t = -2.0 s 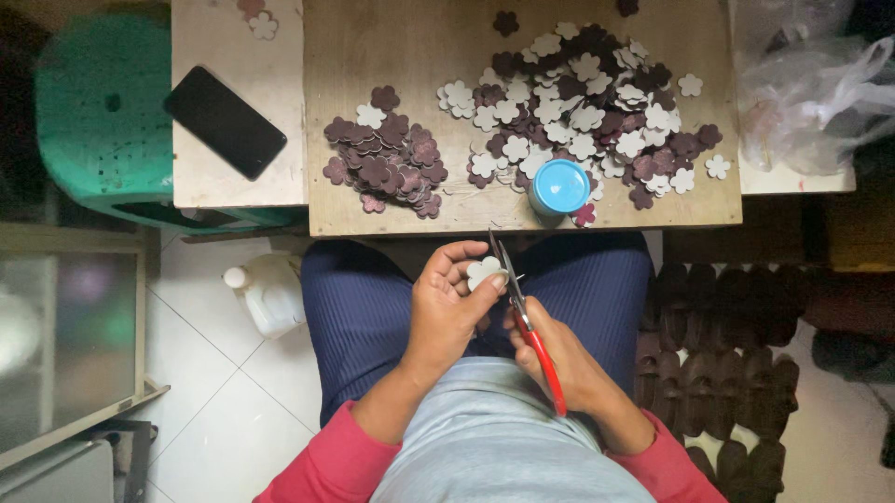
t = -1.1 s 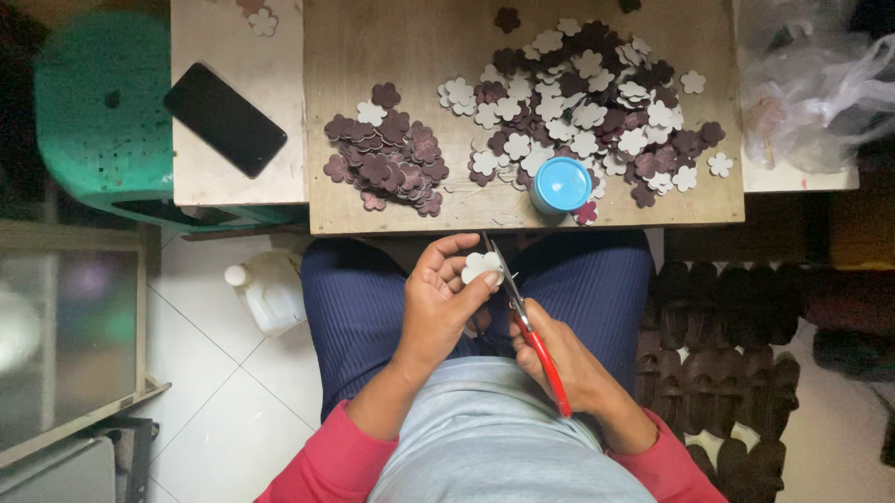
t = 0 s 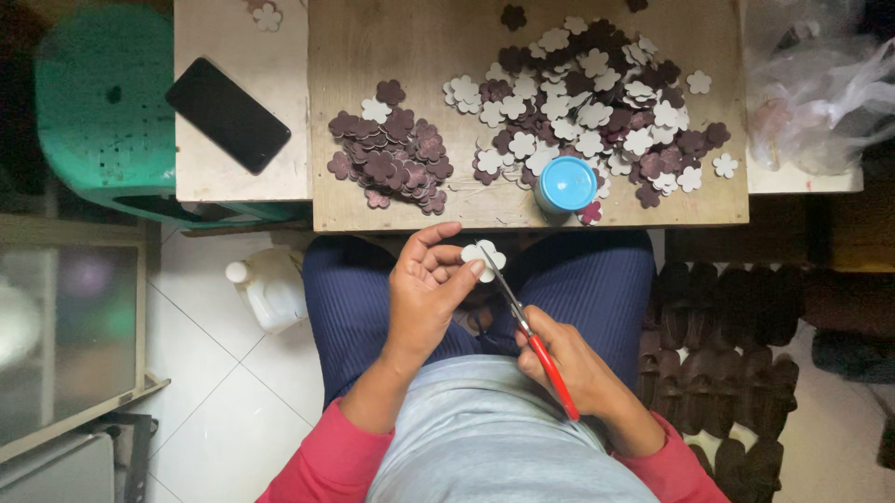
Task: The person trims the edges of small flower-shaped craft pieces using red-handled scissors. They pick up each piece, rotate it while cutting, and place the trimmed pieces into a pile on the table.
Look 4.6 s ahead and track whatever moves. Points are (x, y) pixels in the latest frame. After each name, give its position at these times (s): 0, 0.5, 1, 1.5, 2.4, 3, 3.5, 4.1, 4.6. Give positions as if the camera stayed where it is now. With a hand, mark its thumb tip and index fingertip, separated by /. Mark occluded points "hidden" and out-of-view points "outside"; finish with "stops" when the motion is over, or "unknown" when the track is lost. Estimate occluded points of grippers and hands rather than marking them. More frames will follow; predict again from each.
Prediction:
white flower-shaped craft piece: (482, 260) (483, 258) (492, 262) (502, 263) (506, 273) (495, 267) (502, 272) (511, 279) (514, 281)
left hand: (476, 266)/(456, 227) (470, 257)/(453, 223) (482, 264)/(466, 230) (499, 274)/(492, 248) (506, 280)/(504, 274) (495, 278)/(478, 249) (501, 282)/(499, 263) (514, 286)/(510, 287) (518, 290)/(513, 293)
right hand: (515, 355)/(526, 345) (512, 356)/(525, 344) (514, 350)/(508, 329) (532, 344)/(510, 317) (539, 349)/(505, 298) (532, 353)/(510, 325) (534, 354)/(507, 323) (541, 350)/(504, 293) (532, 349)/(509, 298)

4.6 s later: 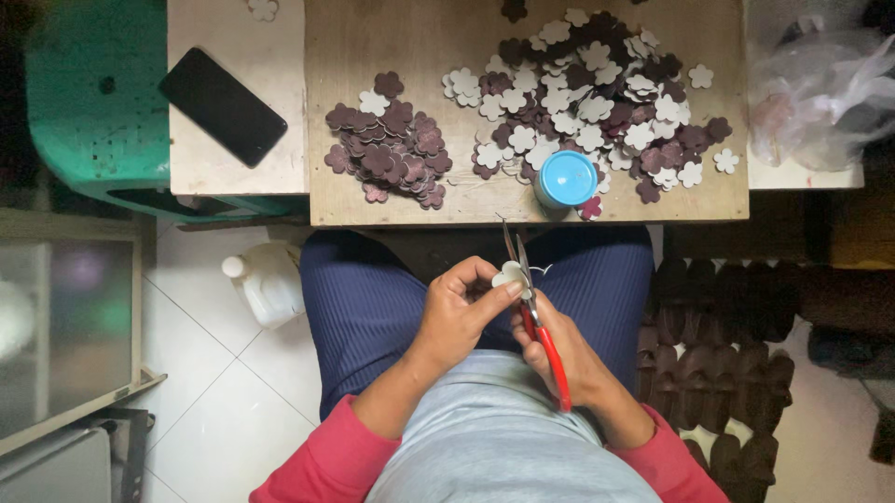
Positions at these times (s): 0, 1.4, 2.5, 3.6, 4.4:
white flower-shaped craft piece: (512, 279) (510, 286) (493, 284) (495, 277) (487, 273)
left hand: (515, 288)/(510, 291) (506, 281)/(504, 267) (492, 279)/(488, 262) (506, 280)/(494, 251) (497, 279)/(486, 247)
right hand: (529, 348)/(507, 296) (531, 349)/(509, 283) (513, 351)/(516, 330) (518, 346)/(512, 315) (518, 344)/(516, 325)

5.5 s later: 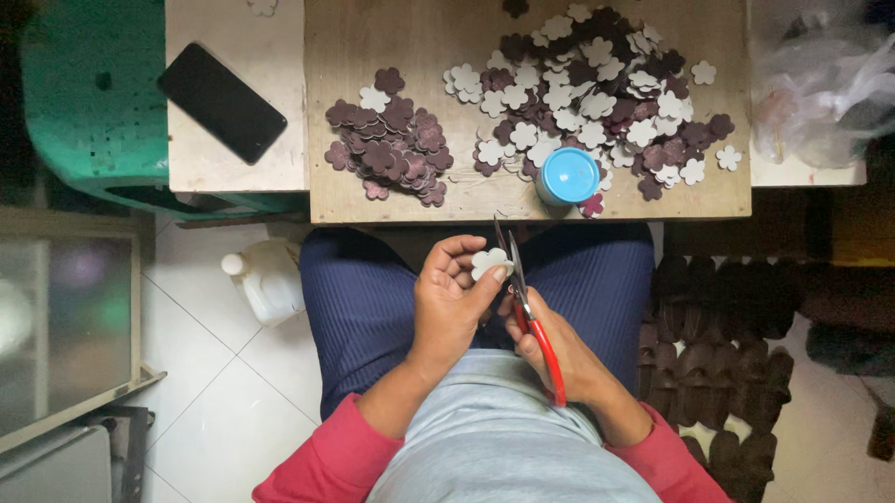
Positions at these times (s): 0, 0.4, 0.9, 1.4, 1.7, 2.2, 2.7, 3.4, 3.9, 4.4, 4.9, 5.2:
left hand: (498, 271)/(480, 241) (495, 269)/(478, 236) (488, 268)/(467, 232) (480, 262)/(458, 227) (473, 257)/(450, 223) (473, 254)/(453, 224) (490, 267)/(478, 239) (505, 278)/(498, 267) (507, 279)/(498, 268) (499, 277)/(492, 263) (488, 267)/(486, 261) (498, 271)/(496, 263)
right hand: (521, 340)/(504, 308) (524, 342)/(507, 313) (516, 345)/(514, 327) (515, 344)/(518, 334) (515, 346)/(524, 339) (516, 349)/(507, 328) (524, 340)/(503, 316) (526, 343)/(496, 281) (516, 342)/(510, 312) (512, 341)/(513, 322) (508, 340)/(513, 322) (512, 337)/(505, 305)

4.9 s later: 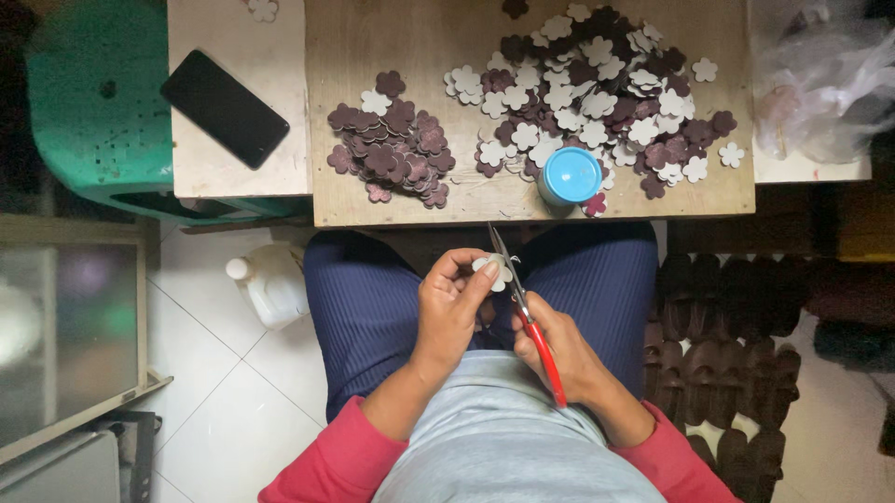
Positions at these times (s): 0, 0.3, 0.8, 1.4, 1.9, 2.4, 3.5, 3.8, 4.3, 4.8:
left hand: (490, 270)/(489, 263) (501, 273)/(499, 265) (497, 272)/(495, 262) (487, 267)/(486, 256) (494, 271)/(487, 249) (497, 276)/(486, 249) (485, 270)/(471, 239) (480, 264)/(464, 233) (499, 276)/(486, 249) (490, 273)/(477, 244)
right hand: (512, 342)/(517, 323) (516, 339)/(508, 307) (524, 342)/(512, 318) (516, 342)/(518, 328) (513, 341)/(515, 323) (515, 344)/(512, 319) (513, 340)/(523, 329) (512, 339)/(523, 326) (511, 339)/(512, 309) (513, 341)/(520, 323)

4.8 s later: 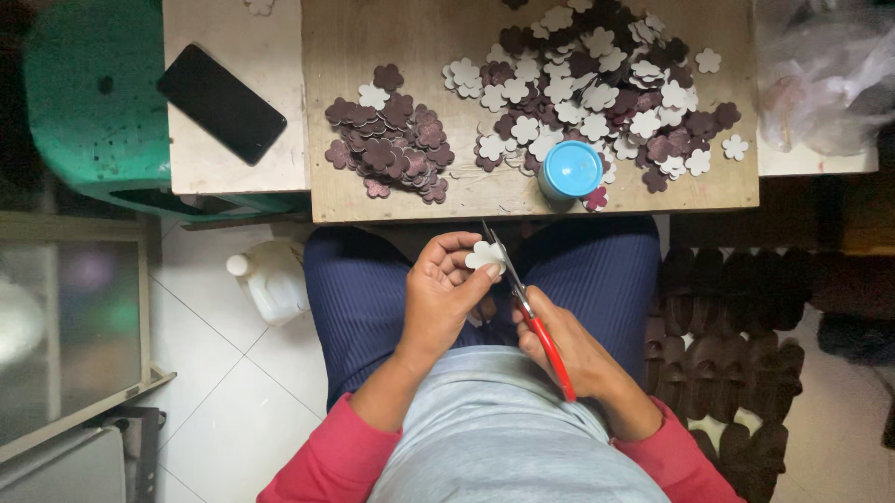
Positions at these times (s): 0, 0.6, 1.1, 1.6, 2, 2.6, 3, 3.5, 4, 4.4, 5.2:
white flower-shaped craft piece: (485, 257) (483, 253) (483, 249) (491, 256) (501, 263) (510, 271) (511, 273) (503, 272) (505, 280) (498, 278) (474, 266)
left hand: (490, 270)/(477, 241) (481, 263)/(467, 233) (473, 254)/(459, 227) (486, 264)/(479, 242) (502, 270)/(500, 259) (508, 275)/(504, 268) (510, 277)/(502, 278) (501, 272)/(497, 258) (506, 278)/(502, 259) (498, 274)/(496, 256) (482, 262)/(469, 232)
right hand: (513, 337)/(520, 320) (512, 339)/(527, 328) (513, 339)/(525, 328) (514, 335)/(513, 318) (531, 333)/(507, 310) (531, 337)/(504, 293) (523, 337)/(507, 286) (518, 335)/(511, 304) (526, 339)/(508, 294) (520, 339)/(512, 311) (508, 342)/(521, 319)

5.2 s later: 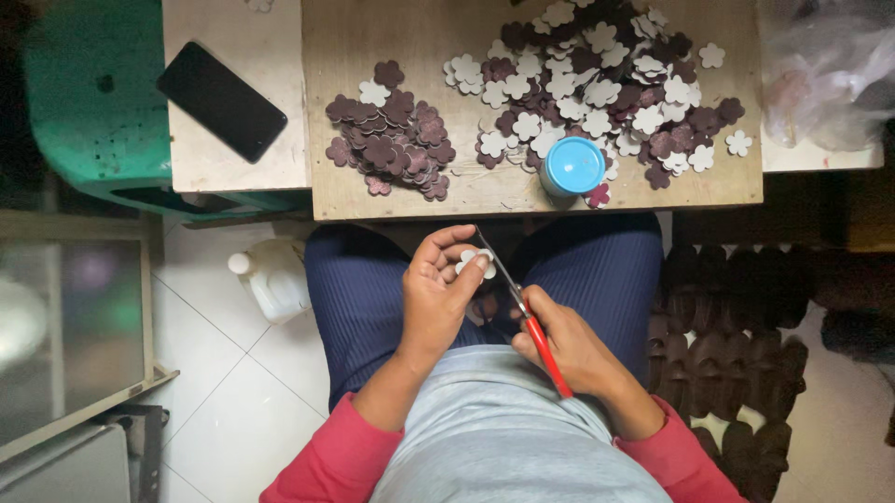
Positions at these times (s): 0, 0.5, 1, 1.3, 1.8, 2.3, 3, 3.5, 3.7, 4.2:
white flower-shaped craft piece: (475, 264) (467, 260) (461, 260) (461, 261) (458, 261) (453, 259) (479, 257) (484, 261) (483, 258) (480, 253)
left hand: (483, 260)/(470, 230) (476, 260)/(465, 227) (472, 261)/(459, 223) (472, 262)/(459, 222) (470, 264)/(453, 216) (466, 264)/(451, 215) (486, 259)/(467, 228) (494, 266)/(476, 228) (492, 264)/(472, 225) (485, 260)/(464, 220)
right hand: (510, 340)/(523, 317) (502, 338)/(535, 300) (497, 338)/(532, 300) (496, 340)/(530, 305) (497, 344)/(532, 307) (499, 343)/(536, 311) (508, 331)/(507, 311) (512, 330)/(512, 312) (514, 332)/(513, 315) (515, 333)/(517, 319)

